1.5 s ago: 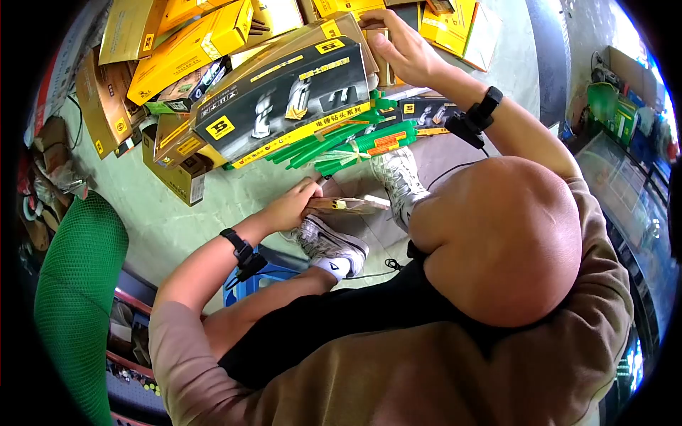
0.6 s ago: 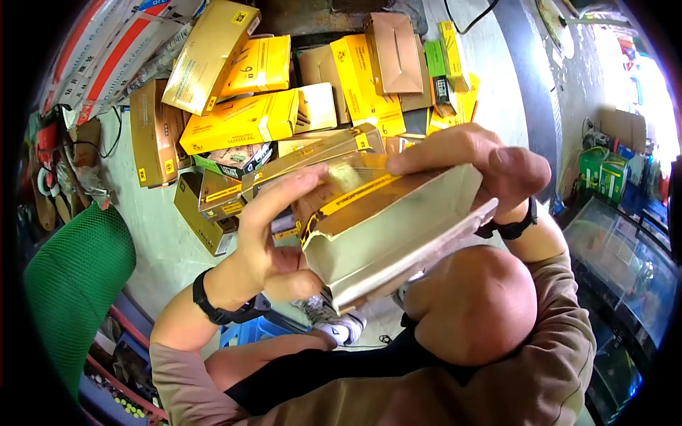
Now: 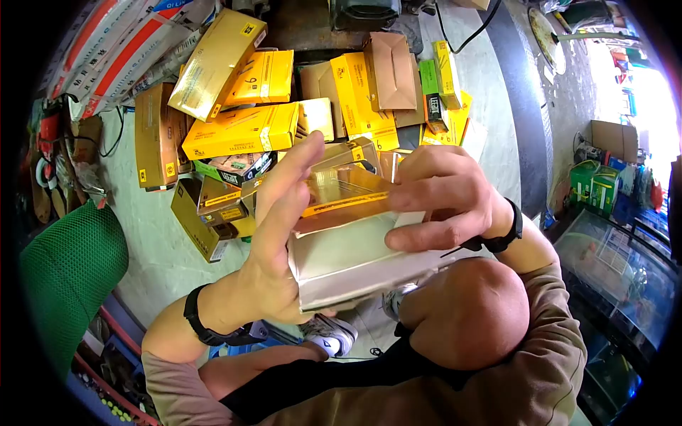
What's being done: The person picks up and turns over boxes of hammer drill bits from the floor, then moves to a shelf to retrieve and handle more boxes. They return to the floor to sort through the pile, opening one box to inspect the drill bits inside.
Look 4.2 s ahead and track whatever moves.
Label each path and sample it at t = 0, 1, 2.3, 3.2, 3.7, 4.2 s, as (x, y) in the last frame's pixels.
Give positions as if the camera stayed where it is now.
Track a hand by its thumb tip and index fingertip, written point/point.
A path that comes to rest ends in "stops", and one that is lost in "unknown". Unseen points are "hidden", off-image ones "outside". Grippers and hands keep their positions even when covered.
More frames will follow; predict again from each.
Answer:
brown hammer drill bit box: (362, 243) (345, 214) (341, 198) (347, 186) (351, 190) (331, 177)
left hand: (353, 308)/(307, 171) (343, 228)/(322, 150) (310, 188)/(337, 167) (295, 192)/(330, 167) (333, 261)/(346, 192) (337, 202)/(311, 177)
right hand: (401, 219)/(392, 232) (382, 176)/(379, 188) (372, 194)/(371, 157) (382, 186)/(369, 138) (389, 174)/(366, 141) (371, 90)/(414, 61)

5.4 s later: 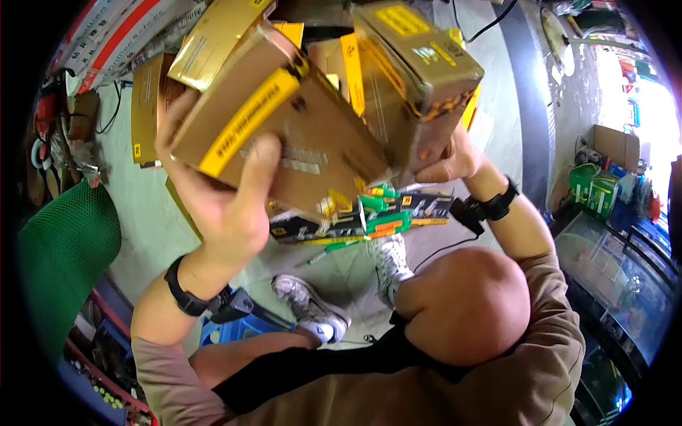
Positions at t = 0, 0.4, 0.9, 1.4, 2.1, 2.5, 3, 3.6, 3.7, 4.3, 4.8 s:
brown hammer drill bit box: (279, 128) (283, 154) (258, 120) (266, 135) (246, 267) (244, 210) (272, 174) (229, 152) (222, 154) (236, 176) (237, 175)
brown hammer drill bit box: (413, 85) (327, 111) (321, 143) (436, 113) (289, 190) (302, 185) (339, 152) (272, 145) (264, 150) (287, 171) (287, 171)
black and yellow drill bit box: (314, 227) (314, 227) (314, 227) (314, 227) (314, 227) (314, 227) (336, 224) (296, 237) stops
left hand: (267, 140)/(191, 92) (270, 173)/(226, 99) (342, 197)/(251, 97) (218, 102)/(246, 88) (283, 166)/(329, 156) (230, 160)/(286, 135) (267, 166)/(277, 128) (208, 130)/(234, 111) (197, 136)/(227, 113) (225, 170)/(246, 139) (228, 171)/(245, 139)
right hand: (415, 186)/(385, 101) (360, 182)/(379, 77) (360, 188)/(359, 122) (417, 147)/(412, 118) (330, 234)/(323, 189) (351, 219)/(366, 197) (356, 234)/(371, 204) (358, 210)/(345, 202) (360, 186)/(330, 159) (378, 170)/(371, 109) (390, 167)/(398, 154)

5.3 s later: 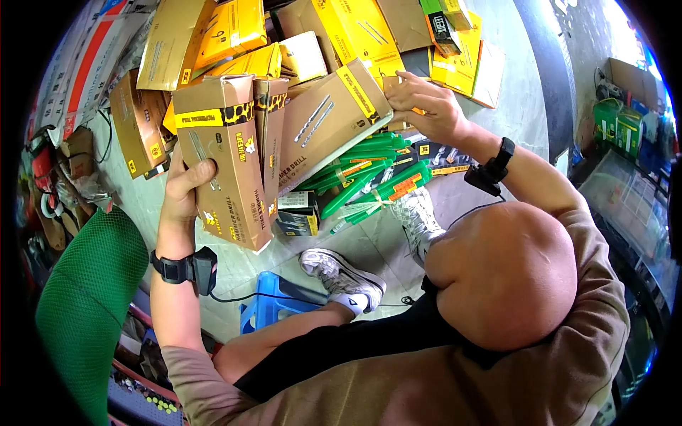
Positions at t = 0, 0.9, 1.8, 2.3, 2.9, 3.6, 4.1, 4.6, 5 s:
brown hammer drill bit box: (222, 162) (225, 158) (257, 154) (318, 117) (239, 172) (171, 297) outside hidden hidden
brown hammer drill bit box: (271, 144) (271, 136) (304, 81) (350, 141) (280, 115) (184, 272) outside hidden hidden
brown hammer drill bit box: (325, 122) (325, 122) (325, 122) (361, 129) (313, 120) (220, 236) (267, 419) hidden hidden
black and yellow drill bit box: (297, 213) (297, 213) (297, 213) (297, 213) (297, 213) (284, 227) outside hidden hidden
left hand: (207, 161)/(223, 123) (208, 157)/(225, 121) (269, 161)/(247, 95) (330, 107)/(299, 64) (211, 182)/(241, 131) (149, 307)/(167, 266) outside unknown
right hand: (396, 113)/(395, 103) (392, 112)/(399, 107) (391, 114)/(380, 82) (381, 111)/(366, 55) (363, 54)/(352, 52) (306, 238)/(305, 203) outside/(523, 424) unknown

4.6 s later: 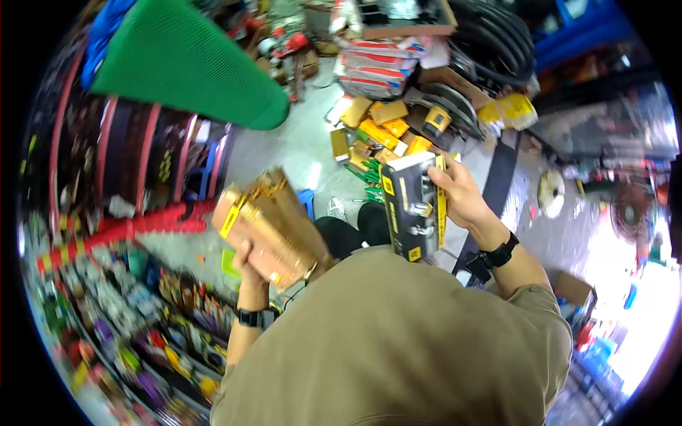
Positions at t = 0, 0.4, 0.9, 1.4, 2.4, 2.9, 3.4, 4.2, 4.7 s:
brown hammer drill bit box: (261, 240) (323, 319) (317, 395) (296, 425) (260, 419) (267, 413) (260, 410) (256, 402) (219, 362)
brown hammer drill bit box: (279, 218) (305, 279) (294, 379) (281, 419) (242, 414) (257, 410) (247, 403) (248, 393) hidden
brown hammer drill bit box: (296, 208) (312, 251) (291, 352) (276, 400) (239, 401) (255, 399) (246, 393) (248, 381) hidden
black and yellow drill bit box: (413, 207) (388, 340) (333, 395) outside outside (205, 423) (206, 418) (183, 399) (171, 385)
left hand: (245, 242)/(258, 217) (313, 324)/(313, 292) (312, 404)/(300, 375) outside/(284, 417) (258, 424)/(254, 413) (265, 420)/(264, 407) (258, 417)/(257, 405) (254, 410)/(254, 399) (220, 370)/(222, 362)
right hand: (430, 165)/(422, 158) (369, 277)/(345, 299) (297, 370)/(303, 394) outside/(275, 420) outside (213, 419)/(204, 422) (212, 413)/(203, 413) (188, 398)/(179, 395) (175, 382)/(171, 381)

